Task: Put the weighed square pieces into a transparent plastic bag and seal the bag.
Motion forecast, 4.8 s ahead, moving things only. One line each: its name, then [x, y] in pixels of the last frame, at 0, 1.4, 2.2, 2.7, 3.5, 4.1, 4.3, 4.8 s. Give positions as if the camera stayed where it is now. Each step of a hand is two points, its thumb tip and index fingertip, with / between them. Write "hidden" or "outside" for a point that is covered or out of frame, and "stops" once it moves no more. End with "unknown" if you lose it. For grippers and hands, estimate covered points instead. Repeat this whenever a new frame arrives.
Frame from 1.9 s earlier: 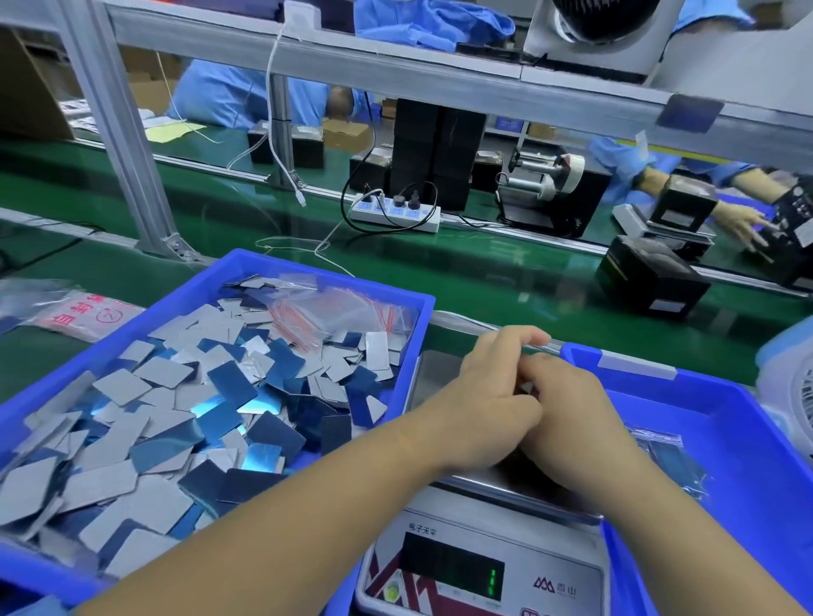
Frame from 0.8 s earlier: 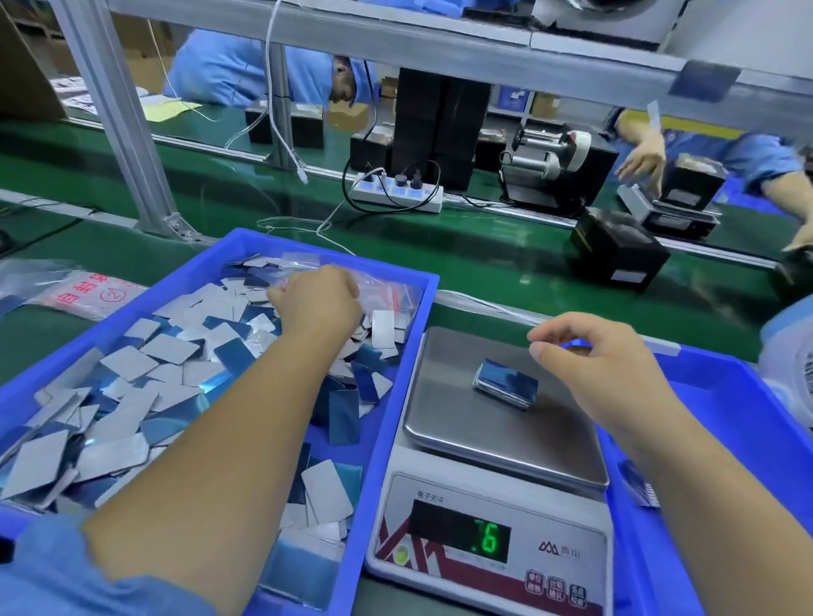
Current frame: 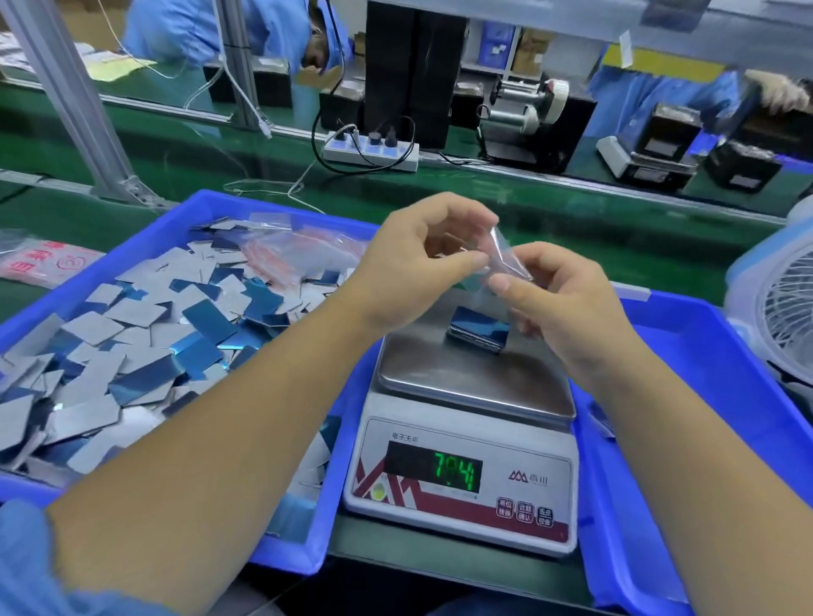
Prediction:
stack of blue metal pieces: [479, 329] [479, 329] [470, 331] [479, 284] [494, 262] [486, 278] [488, 288] [477, 250]
small transparent zip bag: [499, 258] [460, 245] [439, 235] [422, 216] [434, 225] [439, 203] [463, 210] [438, 188]
left hand: [478, 259]/[491, 226] [483, 284]/[491, 283] [462, 272]/[468, 277] [452, 216]/[440, 260] [477, 248]/[483, 255] [486, 256]/[490, 241] [495, 272]/[499, 256] [474, 241]/[473, 222]
right hand: [491, 278]/[488, 268] [497, 274]/[489, 264] [462, 346]/[469, 312] [468, 304]/[479, 284] [474, 273]/[494, 262] [469, 294]/[480, 276] [469, 299]/[479, 282] [481, 278]/[480, 264]

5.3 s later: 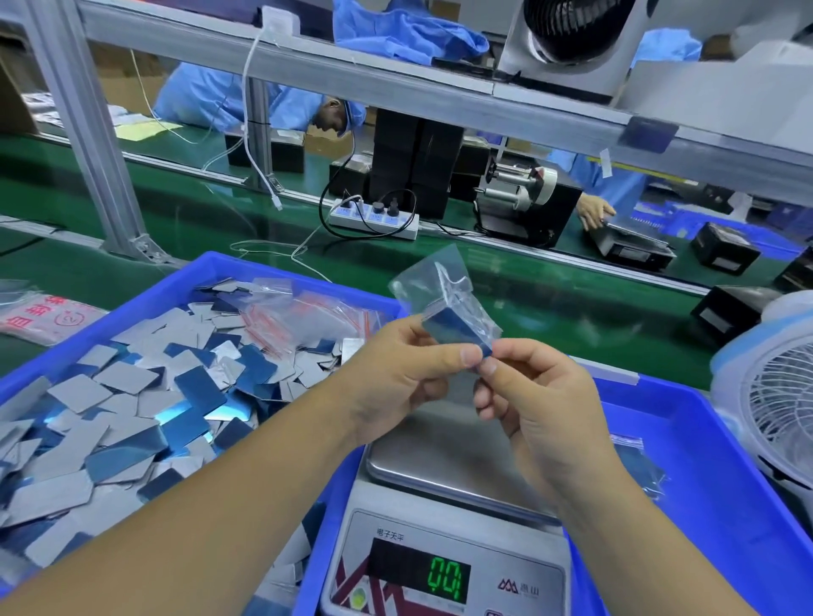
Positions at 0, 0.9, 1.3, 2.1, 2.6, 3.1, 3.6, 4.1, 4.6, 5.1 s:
stack of blue metal pieces: [455, 328] [467, 396] [469, 404] [473, 406] [470, 410] [476, 410] [471, 419] [471, 419] [471, 419] [513, 437]
small transparent zip bag: [442, 300] [467, 383] [465, 393] [473, 397] [470, 402] [477, 401] [473, 431] [473, 431] [473, 431] [513, 440]
left hand: [483, 358]/[483, 346] [487, 381]/[484, 356] [472, 364]/[472, 362] [464, 364]/[462, 363] [480, 376]/[477, 379] [469, 373]/[467, 371] [417, 319]/[416, 330] [419, 328]/[409, 346] [424, 337]/[412, 356] [499, 345]/[492, 362]
right hand: [472, 367]/[483, 357] [478, 373]/[491, 370] [488, 372]/[496, 370] [491, 373]/[514, 363] [482, 378]/[501, 371] [498, 379]/[540, 378] [486, 412]/[504, 425] [488, 402]/[506, 429] [471, 388]/[492, 406] [497, 420]/[502, 403]

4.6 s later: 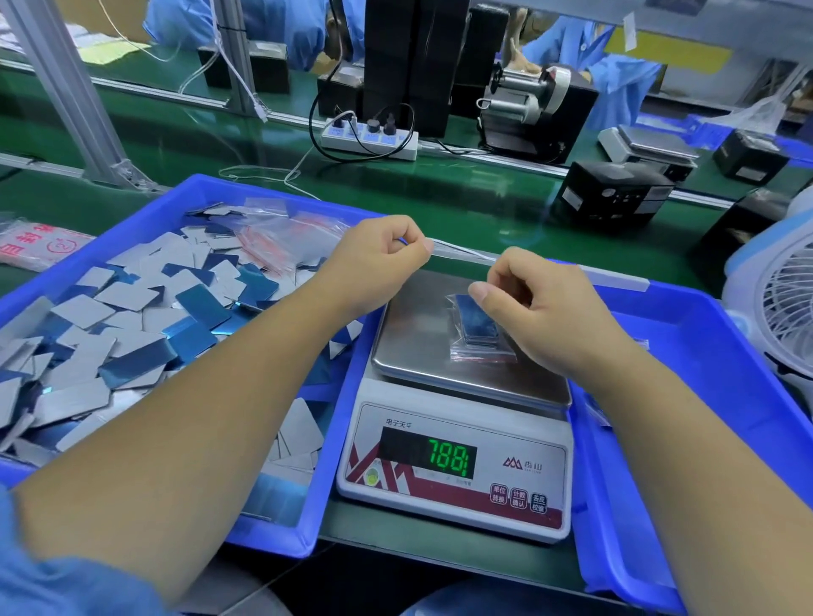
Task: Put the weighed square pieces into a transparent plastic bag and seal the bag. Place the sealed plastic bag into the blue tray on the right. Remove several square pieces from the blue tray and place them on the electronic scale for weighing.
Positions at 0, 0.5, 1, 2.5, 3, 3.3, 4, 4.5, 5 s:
stack of blue metal pieces: [476, 319] [518, 330] [618, 369] [598, 349] stops
small transparent zip bag: [479, 329] [518, 333] [618, 369] [598, 349] stops
left hand: [426, 241]/[414, 261] [505, 238]/[497, 256] [501, 267]/[496, 283] [297, 355]/[311, 339] [353, 306]/[329, 313] [321, 313]/[323, 292] [317, 381]/[319, 325] [349, 376]/[349, 326] [337, 327]/[356, 295]
right hand: [476, 283]/[498, 302] [503, 316]/[507, 301] [612, 326]/[620, 346] [428, 307]/[436, 332] [432, 303]/[436, 327] [430, 305]/[435, 329] [430, 308]/[434, 332] [431, 306]/[433, 330] [433, 309]/[439, 334]

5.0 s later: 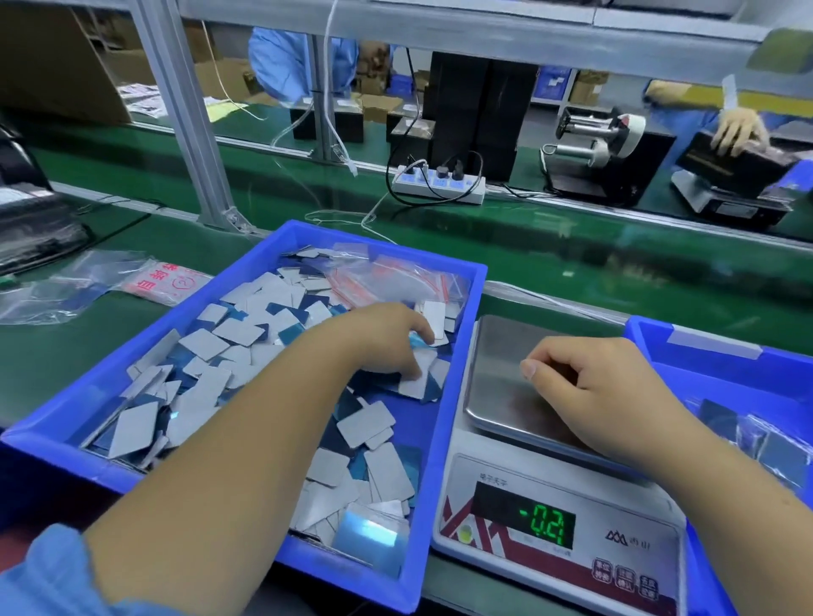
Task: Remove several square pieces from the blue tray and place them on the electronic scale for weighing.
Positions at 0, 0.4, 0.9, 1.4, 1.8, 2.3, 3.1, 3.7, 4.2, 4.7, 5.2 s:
handful of blue and white pieces: hidden hidden hidden hidden hidden hidden hidden [386, 314] [387, 261] [411, 256] [377, 299]
left hand: [418, 369]/[435, 338] [380, 341]/[380, 319] [324, 342]/[314, 297] [310, 379]/[293, 289] [331, 325]/[283, 280] [380, 374]/[373, 322] [388, 404]/[367, 341] [392, 349]/[379, 323] [412, 263]/[390, 242] [427, 231]/[406, 234] [398, 309]/[376, 282]
right hand: [525, 362]/[531, 387] [499, 372]/[512, 400] [331, 386]/[343, 393] [320, 374]/[332, 384] [316, 379]/[329, 391] [359, 355]/[366, 366] [439, 360]/[443, 371] [489, 364]/[492, 378] [519, 365]/[522, 381] [567, 349]/[565, 363] [568, 365]/[567, 383]

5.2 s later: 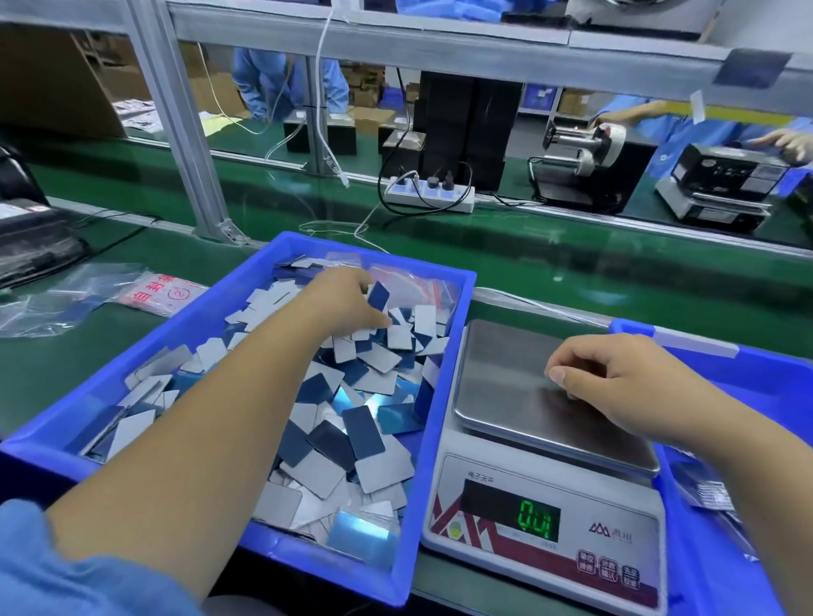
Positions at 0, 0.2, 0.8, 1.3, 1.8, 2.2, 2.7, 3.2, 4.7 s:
handful of blue and white pieces: [371, 309] [363, 312] [403, 342] [403, 347] [403, 331] [410, 277] [561, 361] [563, 370] [534, 379]
left hand: [392, 318]/[370, 292] [385, 322]/[360, 307] [421, 360]/[409, 326] [418, 370]/[400, 336] [419, 351]/[412, 317] [425, 292]/[423, 256] [571, 375]/[564, 353] [578, 395]/[559, 342] [429, 391]/[432, 371]
right hand: [554, 369]/[554, 386] [556, 369]/[554, 385] [558, 369]/[556, 386] [559, 368]/[559, 386] [561, 367]/[559, 384] [567, 360]/[562, 374] [623, 326]/[621, 345] [613, 330]/[610, 347] [592, 346]/[585, 364]

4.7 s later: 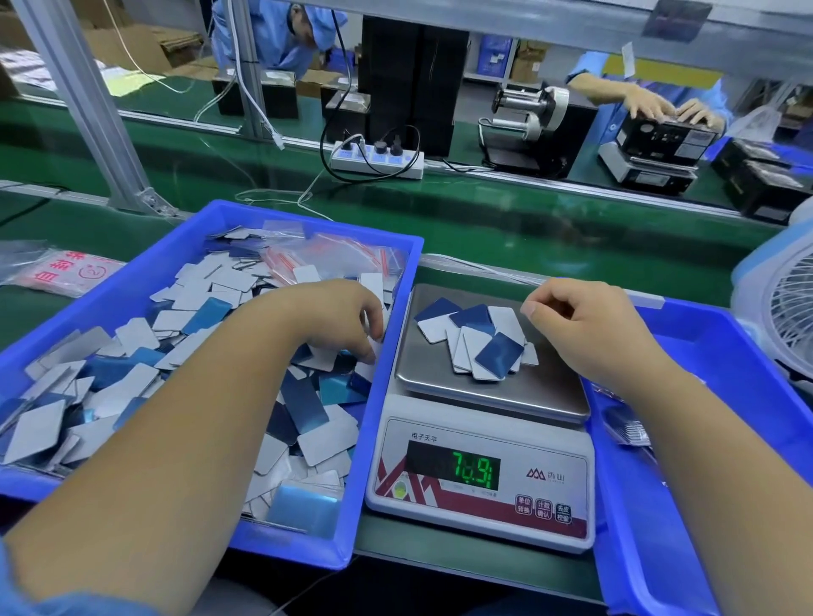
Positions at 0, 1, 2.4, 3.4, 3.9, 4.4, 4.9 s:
handful of blue and white pieces: [476, 338] [482, 339] [508, 308] [491, 310] [492, 313] [497, 307] [487, 310]
left hand: [375, 358]/[377, 338] [483, 364]/[465, 313] [488, 323]/[524, 271] [452, 294]/[460, 287] [431, 318]/[443, 307] [449, 312]/[462, 275] [473, 323]/[486, 283]
right hand: [530, 302]/[524, 319] [483, 358]/[516, 332] [494, 328]/[507, 284] [494, 322]/[506, 306] [497, 324]/[513, 314] [497, 310]/[502, 281] [497, 316]/[500, 305]

